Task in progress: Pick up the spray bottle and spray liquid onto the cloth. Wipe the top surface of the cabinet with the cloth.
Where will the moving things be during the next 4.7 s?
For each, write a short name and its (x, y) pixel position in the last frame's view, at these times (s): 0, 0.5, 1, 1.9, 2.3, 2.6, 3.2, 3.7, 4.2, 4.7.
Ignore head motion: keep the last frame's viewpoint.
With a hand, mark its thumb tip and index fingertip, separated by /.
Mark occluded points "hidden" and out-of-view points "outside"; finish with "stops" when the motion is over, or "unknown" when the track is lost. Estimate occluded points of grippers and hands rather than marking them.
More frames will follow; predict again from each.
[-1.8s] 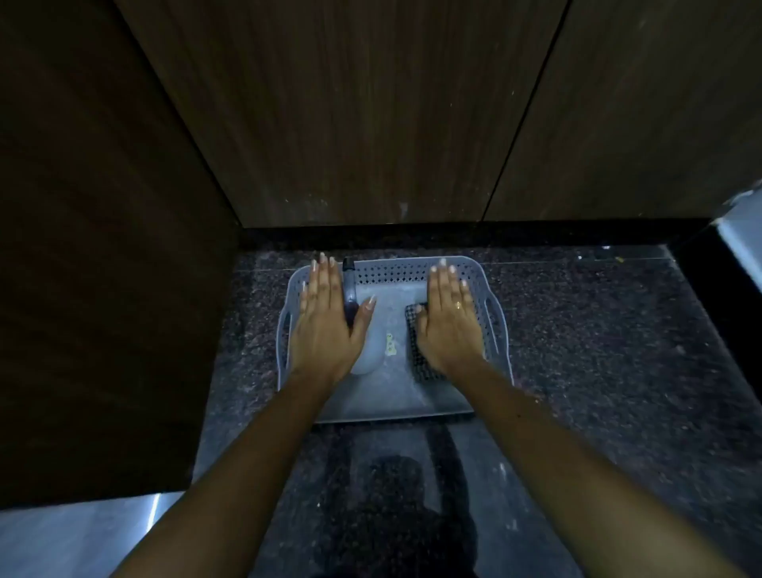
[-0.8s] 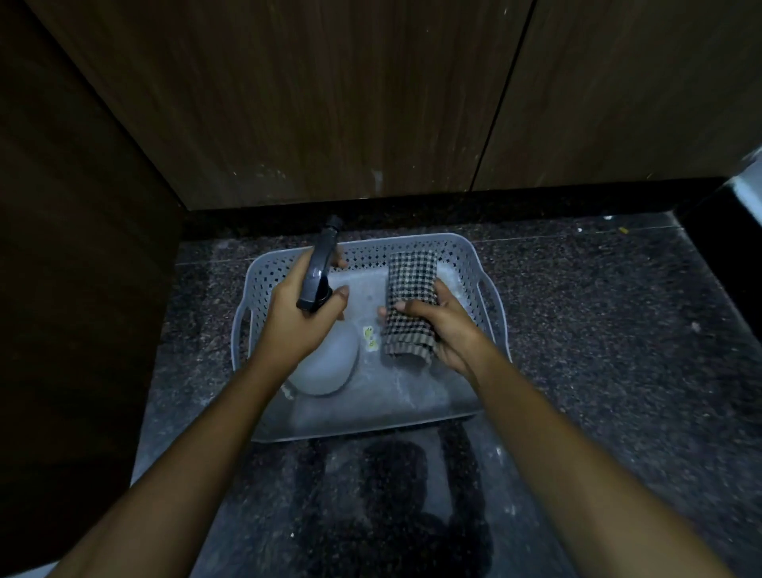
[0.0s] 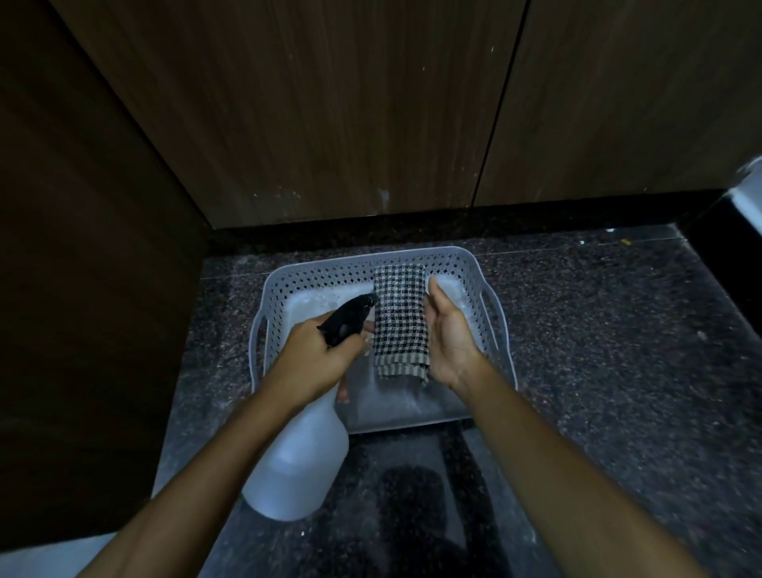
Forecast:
translucent spray bottle with black trigger: (310, 429) (315, 432) (323, 437) (313, 438) (314, 439) (316, 438) (330, 338) (329, 328) (303, 284) (303, 284)
black and white checkered cloth: (401, 322) (397, 330) (394, 330) (389, 328) (387, 327) (385, 327) (397, 315) (403, 320) (412, 312) (545, 257)
left hand: (361, 333)/(367, 339) (360, 330)/(361, 345) (366, 334)/(372, 350) (344, 325)/(358, 342) (349, 331)/(355, 357) (350, 330)/(357, 354) (320, 271)/(324, 256) (337, 289)/(322, 260) (389, 286)/(375, 226) (510, 203)/(503, 139)
right hand: (427, 282)/(385, 290) (420, 287)/(380, 296) (415, 287)/(374, 298) (412, 288)/(373, 297) (411, 287)/(372, 297) (409, 287)/(369, 296) (413, 276)/(375, 285) (417, 282)/(378, 293) (435, 276)/(392, 286) (568, 207)/(503, 209)

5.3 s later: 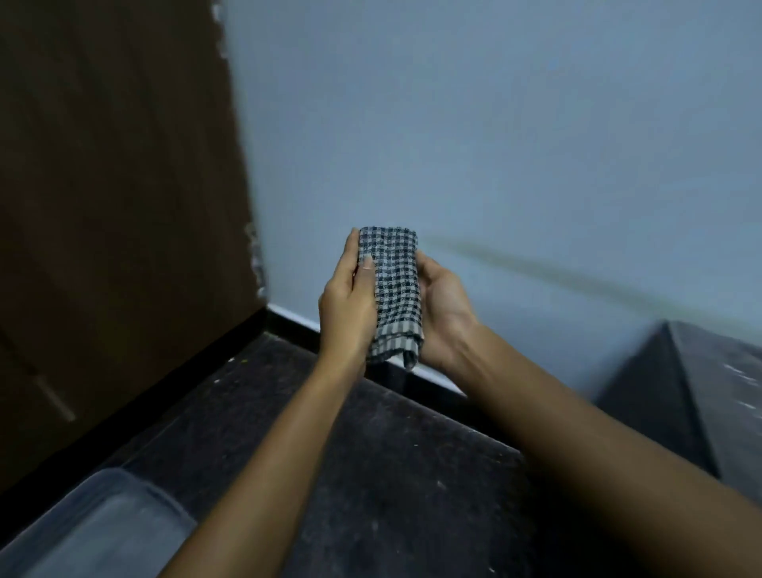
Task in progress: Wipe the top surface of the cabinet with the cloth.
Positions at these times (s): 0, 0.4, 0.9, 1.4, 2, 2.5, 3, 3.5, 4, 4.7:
black and white checkered cloth: (393, 294) (634, 304) outside (698, 313) (761, 364) outside outside outside outside outside
left hand: (372, 255)/(359, 226) (607, 262)/(594, 235) (725, 343)/(705, 309) (699, 348)/(698, 309) (730, 355)/(731, 330) outside/(721, 345) outside/(721, 339) outside/(714, 337) (760, 385)/(710, 338) outside/(734, 345)
right hand: (409, 255)/(369, 258) (657, 263)/(611, 261) outside (707, 317)/(708, 308) (738, 372)/(732, 345) outside outside outside outside outside

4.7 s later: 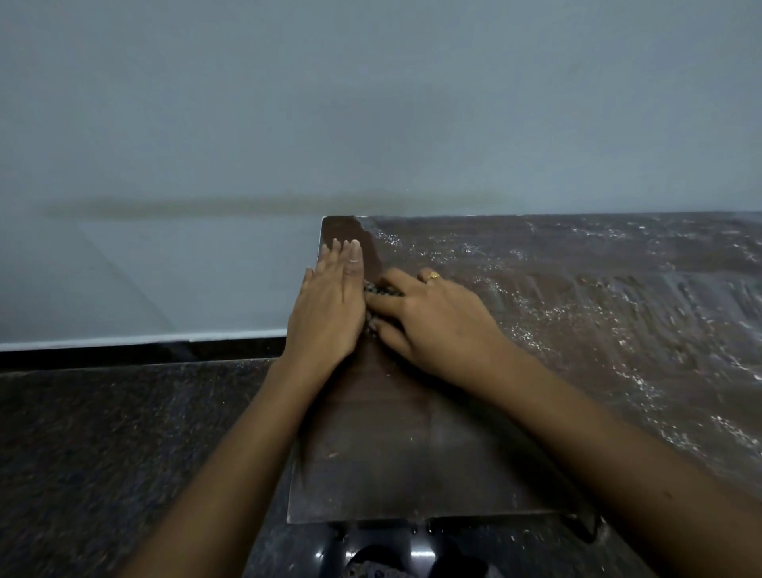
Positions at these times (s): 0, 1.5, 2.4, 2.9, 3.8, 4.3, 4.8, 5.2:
black and white checkered cloth: (376, 298) (422, 403) (431, 350) (404, 221) (468, 423) (506, 442) (440, 259) (443, 226)
left hand: (356, 254)/(349, 234) (389, 343)/(366, 294) (397, 312)/(381, 268) (404, 280)/(385, 244) (426, 364)/(401, 323) (432, 350)/(407, 309) (439, 296)/(411, 264) (450, 300)/(424, 265)
right hand: (368, 311)/(357, 287) (422, 415)/(406, 358) (438, 360)/(408, 320) (409, 219)/(398, 201) (498, 486)/(470, 426) (541, 473)/(493, 450) (451, 253)/(431, 233) (457, 222)/(446, 207)

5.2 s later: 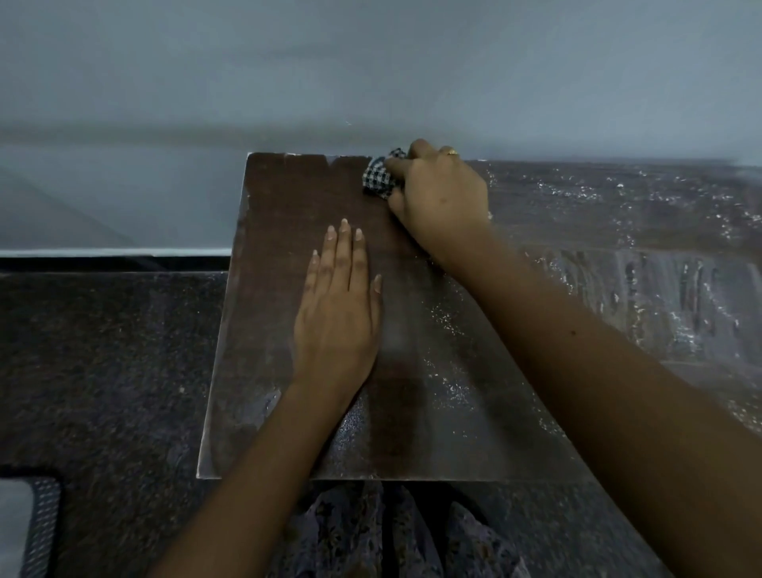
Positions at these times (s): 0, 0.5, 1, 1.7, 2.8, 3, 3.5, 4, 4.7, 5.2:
black and white checkered cloth: (383, 176) (398, 302) (415, 434) (424, 307) (448, 304) (448, 366) (482, 447) (469, 278) (481, 231) (499, 404)
left hand: (373, 275)/(354, 229) (362, 306)/(358, 247) (382, 386)/(370, 328) (395, 318)/(381, 262) (423, 329)/(405, 270) (414, 328)/(401, 277) (430, 338)/(411, 281) (436, 330)/(415, 279) (434, 330)/(415, 281) (451, 342)/(436, 293)
right hand: (397, 176)/(392, 150) (415, 340)/(409, 305) (431, 484)/(418, 435) (433, 313)/(414, 275) (460, 316)/(450, 274) (461, 420)/(458, 374) (494, 496)/(476, 446) (482, 282)/(462, 249) (497, 238)/(487, 207) (523, 446)/(509, 397)

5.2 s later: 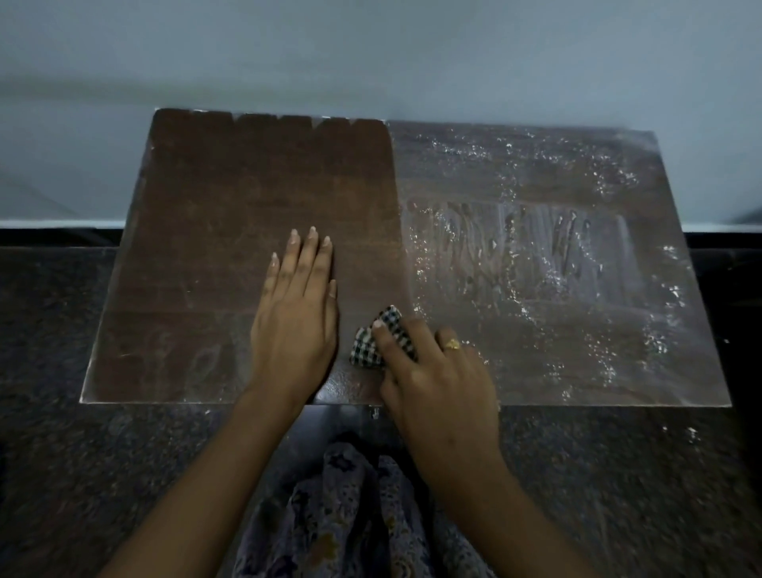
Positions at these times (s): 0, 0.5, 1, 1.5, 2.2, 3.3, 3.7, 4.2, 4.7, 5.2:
black and white checkered cloth: (380, 340) (411, 349) (386, 178) (403, 131) (429, 327) (429, 165) (442, 126) (470, 265) (512, 379) (484, 221)
left hand: (331, 279)/(323, 236) (370, 270)/(360, 225) (365, 266)/(365, 213) (368, 262)/(366, 211) (391, 277)/(390, 235) (420, 247)/(402, 202) (422, 247)/(402, 203) (422, 249)/(413, 209) (446, 283)/(435, 239) (461, 257)/(452, 212)
right hand: (399, 377)/(388, 332) (431, 377)/(410, 339) (401, 179)/(390, 153) (412, 135)/(416, 117) (428, 364)/(435, 326) (442, 166)/(434, 135) (457, 130)/(454, 110) (470, 287)/(477, 258) (521, 412)/(507, 372) (492, 225)/(485, 190)

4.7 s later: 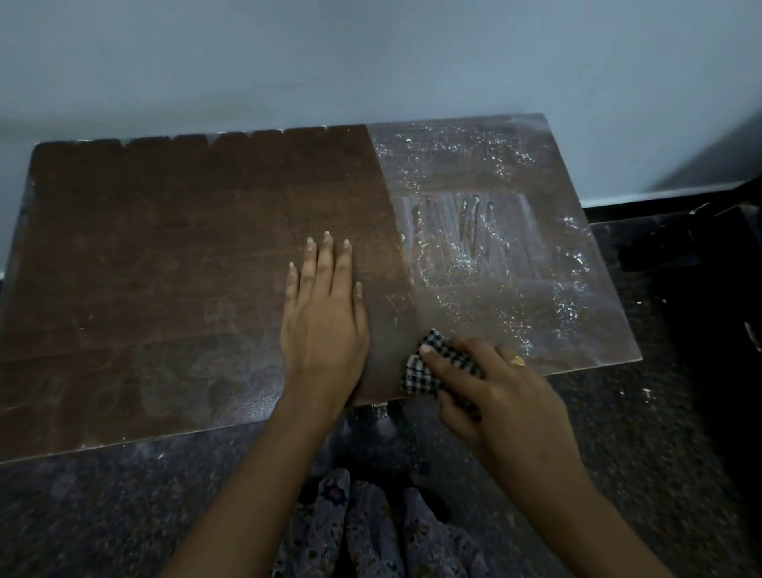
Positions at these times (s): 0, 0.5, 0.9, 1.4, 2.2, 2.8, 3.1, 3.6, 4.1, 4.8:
black and white checkered cloth: (432, 367) (387, 215) (374, 129) (401, 195) (436, 344) (449, 289) (417, 195) (415, 128) (455, 239) (505, 344)
left hand: (355, 281)/(342, 239) (368, 253)/(355, 211) (369, 252)/(354, 222) (372, 262)/(354, 225) (398, 319)/(374, 268) (409, 281)/(388, 235) (412, 250)/(389, 210) (405, 256)/(384, 219) (420, 250)/(391, 208) (461, 298)/(439, 250)
right hand: (443, 399)/(427, 361) (393, 218)/(385, 185) (385, 125)/(385, 109) (408, 204)/(410, 173) (442, 391)/(442, 337) (457, 327)/(454, 282) (430, 205)/(421, 170) (429, 131)/(423, 110) (463, 257)/(458, 212) (519, 388)/(511, 335)

